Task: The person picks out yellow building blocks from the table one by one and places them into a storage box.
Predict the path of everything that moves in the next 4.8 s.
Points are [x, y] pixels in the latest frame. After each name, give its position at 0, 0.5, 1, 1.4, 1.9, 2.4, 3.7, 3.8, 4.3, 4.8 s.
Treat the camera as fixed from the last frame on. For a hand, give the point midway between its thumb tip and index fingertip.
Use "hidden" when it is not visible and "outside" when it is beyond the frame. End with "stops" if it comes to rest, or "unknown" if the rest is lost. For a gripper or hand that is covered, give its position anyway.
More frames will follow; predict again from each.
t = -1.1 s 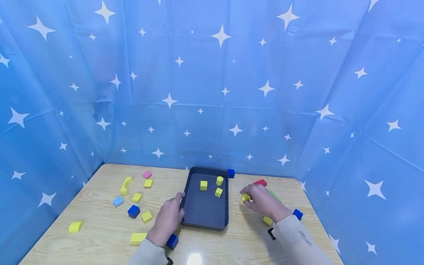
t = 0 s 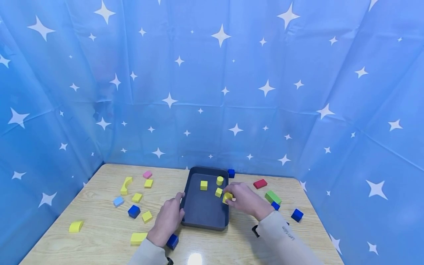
yellow cube block: [227, 198] [222, 203] [220, 205] [219, 206] stops
right hand: [229, 200] [223, 204] [221, 207] [220, 208] [220, 209] [220, 208] [244, 207] [247, 208] [260, 211] [269, 216]

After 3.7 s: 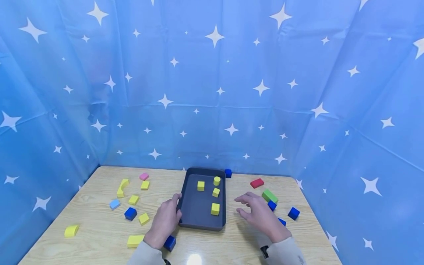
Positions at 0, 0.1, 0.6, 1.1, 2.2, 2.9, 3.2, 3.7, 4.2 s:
yellow cylinder block: [265, 217] [265, 217] [265, 217] [265, 217] [264, 218] [262, 217] [261, 215] [257, 212] [250, 209]
right hand: [241, 206] [244, 207] [257, 211] [266, 215] [265, 218] [263, 218] [262, 216] [258, 214] [252, 210]

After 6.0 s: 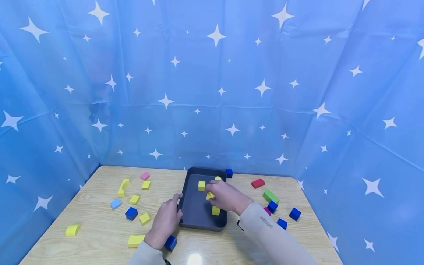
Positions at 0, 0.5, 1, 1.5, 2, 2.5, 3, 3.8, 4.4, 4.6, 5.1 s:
yellow cylinder block: [210, 196] [204, 198] [205, 198] [207, 222] stops
right hand: [212, 199] [206, 202] [207, 203] [208, 199] [212, 198] [217, 198] [224, 197] [232, 197] [230, 202] stops

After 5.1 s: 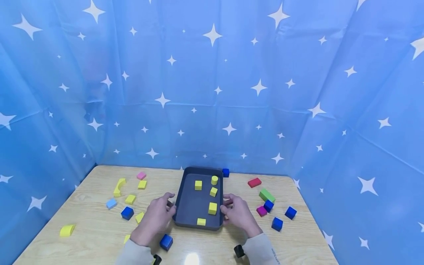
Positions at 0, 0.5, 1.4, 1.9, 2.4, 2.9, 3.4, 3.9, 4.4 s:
yellow square block: [139, 217] [140, 217] [142, 216] [142, 216] [148, 211] [158, 206] [174, 203] [186, 206] [191, 210]
left hand: [179, 200] [160, 208] [152, 218] [152, 218] [158, 213] [169, 208] [183, 205] [196, 209] [200, 212]

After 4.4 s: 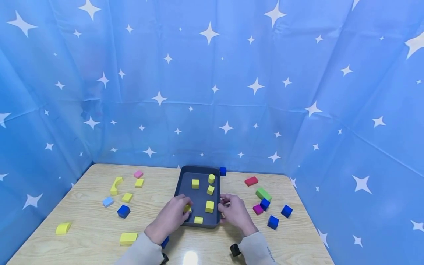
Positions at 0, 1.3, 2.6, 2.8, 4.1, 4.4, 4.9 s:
long yellow rectangular block: [129, 239] [129, 239] [129, 239] [128, 238] [144, 222] [149, 218] [157, 210]
left hand: [197, 211] [180, 211] [138, 239] [137, 240] [149, 225] [154, 221] [163, 213]

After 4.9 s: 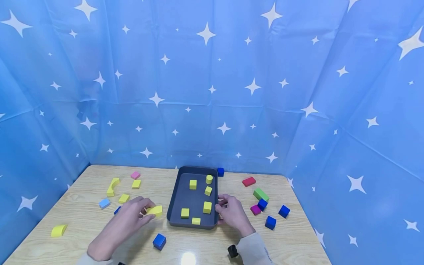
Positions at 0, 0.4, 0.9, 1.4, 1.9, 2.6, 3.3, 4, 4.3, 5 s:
long yellow rectangular block: [154, 211] [166, 203] [177, 195] [184, 194] [186, 197] stops
left hand: [161, 214] [171, 206] [183, 198] [190, 195] [191, 198] [192, 196] [186, 191] [169, 182] [159, 182] [142, 183]

